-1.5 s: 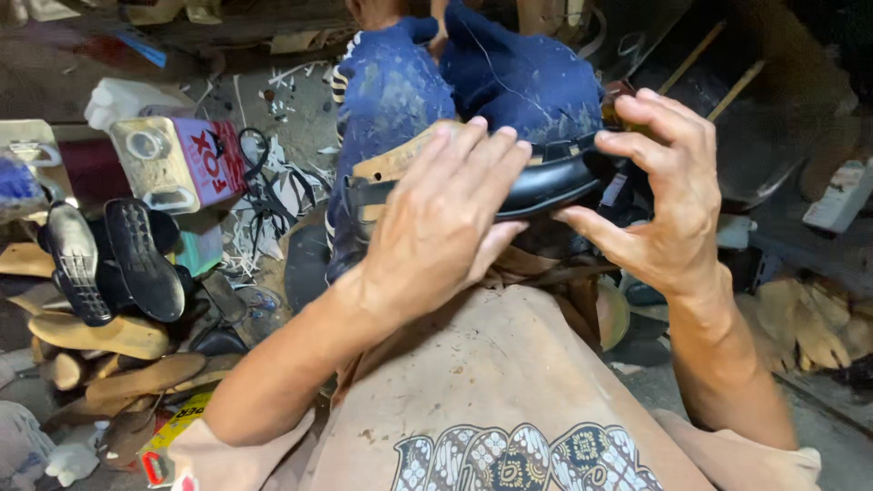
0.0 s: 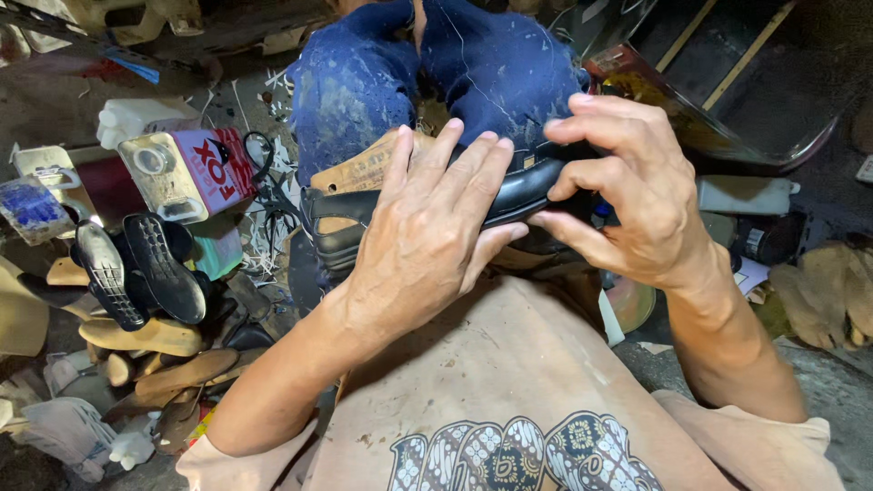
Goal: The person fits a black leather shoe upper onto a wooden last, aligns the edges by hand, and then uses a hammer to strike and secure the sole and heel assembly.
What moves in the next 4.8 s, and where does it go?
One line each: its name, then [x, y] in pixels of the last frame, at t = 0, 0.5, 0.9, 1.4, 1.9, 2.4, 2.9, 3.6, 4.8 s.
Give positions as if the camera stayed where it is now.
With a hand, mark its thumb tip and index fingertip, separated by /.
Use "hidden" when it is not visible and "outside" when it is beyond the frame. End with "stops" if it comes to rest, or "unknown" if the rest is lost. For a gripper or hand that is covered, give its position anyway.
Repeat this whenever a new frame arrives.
black leather shoe on wooden last: [443, 188] [464, 194] [472, 193] [465, 202] [470, 209] [480, 221] [505, 249] [382, 270] [403, 271]
left hand: [523, 237]/[506, 151] [521, 239]/[514, 167] [533, 238]/[514, 167] [532, 239]/[519, 175] [528, 254]/[517, 187] [525, 269]/[517, 200] [502, 307]/[498, 253] [393, 362]/[331, 318] [410, 379]/[373, 317]
right hand: [531, 211]/[559, 188] [533, 234]/[562, 111] [544, 234]/[572, 119] [543, 244]/[570, 110] [563, 238]/[594, 115] [561, 259]/[590, 128] [529, 319]/[583, 182] [425, 332]/[429, 277] [415, 401]/[394, 274]

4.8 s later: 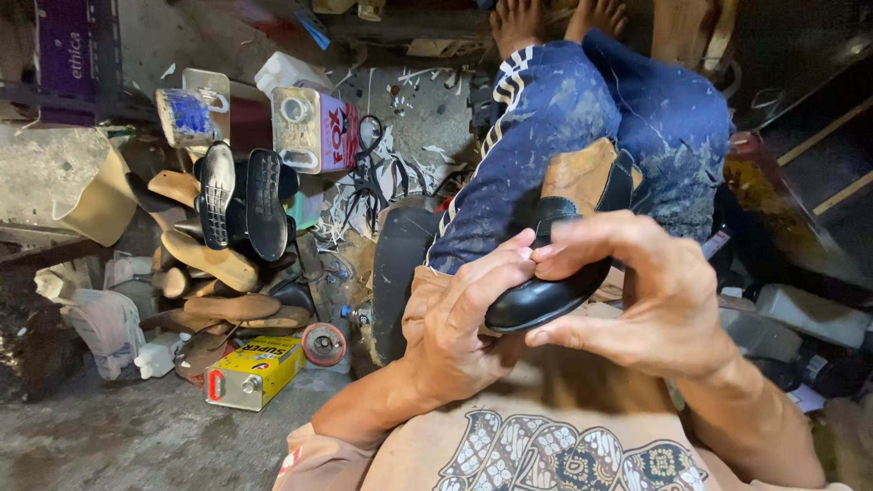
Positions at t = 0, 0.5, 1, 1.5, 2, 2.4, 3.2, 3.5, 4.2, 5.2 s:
black leather shoe on wooden last: [566, 239] [573, 187] [571, 198] [565, 199] [571, 200] [559, 203] [572, 195] [569, 191] [593, 192] [600, 188]
left hand: [537, 335]/[525, 270] [508, 273]/[475, 234] [515, 285]/[497, 229] [517, 285]/[496, 227] [523, 294]/[503, 231] [509, 281]/[495, 231] [511, 266]/[494, 229] [510, 263]/[484, 220] [544, 254]/[524, 205] [552, 243]/[535, 201]
right hand: [533, 357]/[562, 237] [592, 277]/[649, 172] [538, 286]/[563, 242] [538, 269]/[552, 273] [535, 268]/[559, 268] [520, 272]/[539, 240] [526, 266]/[539, 207] [609, 236]/[659, 170] [554, 238]/[570, 231] [613, 227]/[650, 181]

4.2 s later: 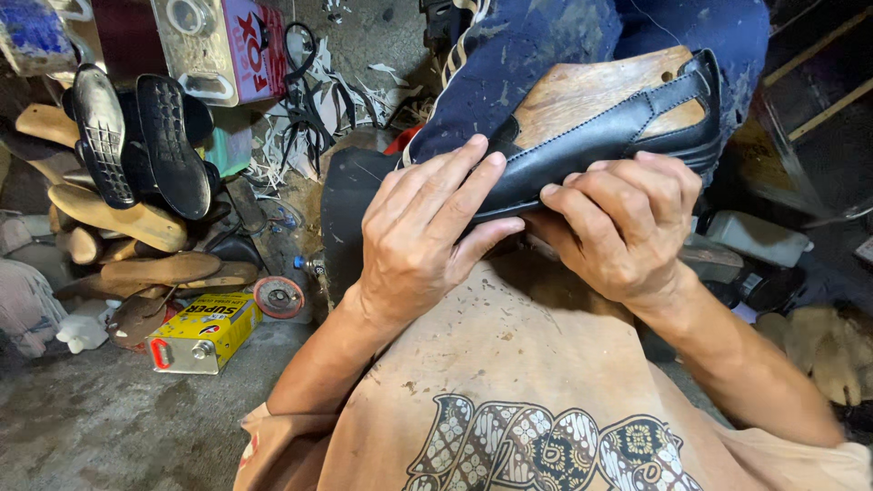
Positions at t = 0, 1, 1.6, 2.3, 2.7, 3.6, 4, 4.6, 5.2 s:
black leather shoe on wooden last: [587, 146] [597, 141] [596, 138] [590, 140] [584, 140] [600, 139] [606, 142] [598, 143] [593, 152]
left hand: [522, 227]/[498, 165] [531, 211]/[512, 159] [555, 214]/[520, 145] [557, 216]/[522, 141] [557, 214]/[536, 135] [586, 205]/[553, 132] [576, 205]/[548, 142] [575, 205]/[549, 142] [571, 210]/[532, 151]
right hand: [534, 204]/[554, 196] [608, 191]/[661, 131] [580, 205]/[597, 164] [580, 191]/[596, 178] [575, 169]/[599, 187] [585, 186]/[627, 73] [655, 204]/[753, 87] [609, 209]/[701, 101] [687, 225]/outside

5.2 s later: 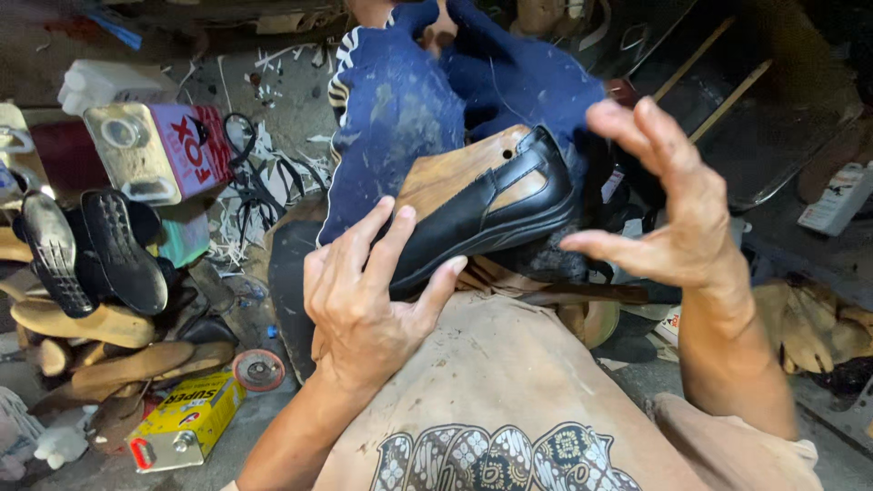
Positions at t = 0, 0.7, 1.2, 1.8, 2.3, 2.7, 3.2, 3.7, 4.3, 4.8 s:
black leather shoe on wooden last: [464, 211] [472, 274] [445, 195] [447, 171] [457, 161] [455, 164] [457, 162] [463, 168] stops
hammer with wooden handle: [584, 295] [584, 295] [576, 283] [571, 275] [674, 305] [634, 319] [627, 325] [624, 320] [631, 320] [663, 329]
left hand: [459, 262]/[411, 220] [458, 304]/[439, 232] [413, 201]/[383, 153] [448, 142]/[429, 139] [448, 145]/[413, 109] [444, 140]/[432, 115] [446, 148]/[415, 119] [454, 160]/[415, 128] [455, 161]/[406, 126] [471, 165]/[412, 110]
right hand: [564, 255]/[645, 113] [578, 285]/[618, 175] [545, 303]/[515, 246] [547, 306]/[579, 293] [676, 300]/[649, 272] [578, 295]/[587, 260] [556, 302]/[561, 277] [541, 303]/[545, 284] [558, 301]/[569, 278] [580, 319]/[584, 280]

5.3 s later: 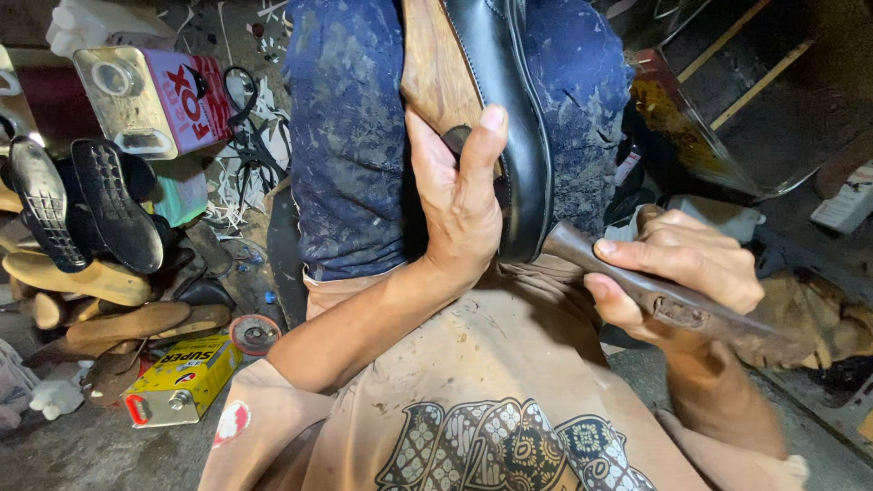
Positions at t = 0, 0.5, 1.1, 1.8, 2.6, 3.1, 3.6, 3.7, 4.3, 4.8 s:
black leather shoe on wooden last: [484, 106] [485, 110] [484, 108] [482, 108] [488, 103] [487, 103] [494, 127] [502, 196] [480, 195] [479, 193]
hammer with wooden handle: [675, 303] [696, 279] [694, 264] [669, 267] [672, 230] [657, 259] [690, 272] [673, 344] [642, 356] [645, 329]
left hand: [489, 125]/[441, 71] [488, 125]/[437, 66] [493, 131]/[433, 71] [490, 143]/[435, 76] [497, 148]/[436, 85] [482, 149]/[450, 89] [488, 193]/[427, 112] [478, 217]/[452, 136] [459, 218]/[433, 165] [453, 217]/[431, 164]
right hand: [591, 276]/[606, 254] [596, 269]/[605, 237] [586, 250]/[598, 226] [581, 249]/[591, 229] [574, 225]/[583, 209] [578, 240]/[591, 212] [584, 274]/[587, 254] [565, 347]/[567, 320] [551, 329]/[566, 302] [552, 321]/[563, 286]

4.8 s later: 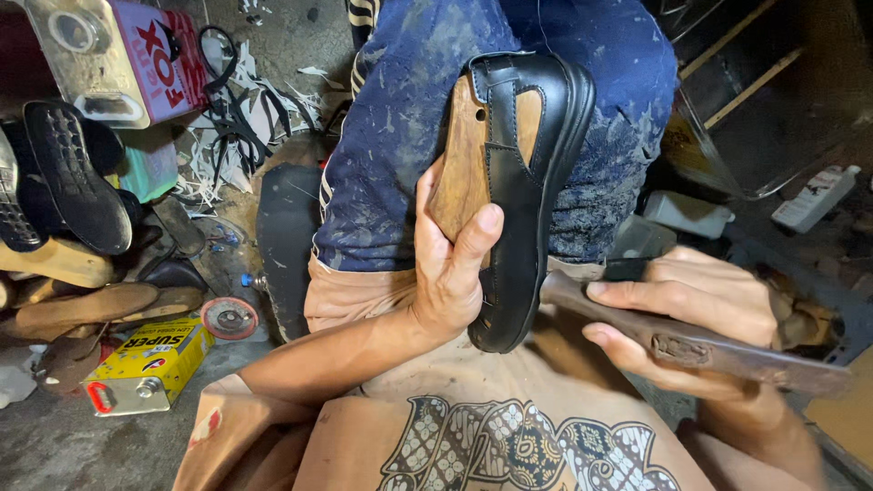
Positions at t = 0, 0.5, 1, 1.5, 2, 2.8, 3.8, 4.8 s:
hammer with wooden handle: [682, 342] [670, 314] [678, 326] [681, 276] [687, 280] [668, 296] [697, 271] [696, 234]
left hand: [490, 220]/[458, 160] [491, 225]/[457, 167] [490, 219]/[456, 161] [493, 220]/[459, 162] [495, 218]/[461, 160] [494, 218]/[460, 162] [495, 153]/[477, 93] [520, 155]/[467, 89]
right hand: [585, 329]/[596, 295] [572, 311]/[585, 291] [582, 301]/[596, 270] [581, 277]/[592, 258] [591, 264]/[598, 243] [599, 258]/[614, 238] [624, 245]/[639, 218] [608, 186]/[627, 176]

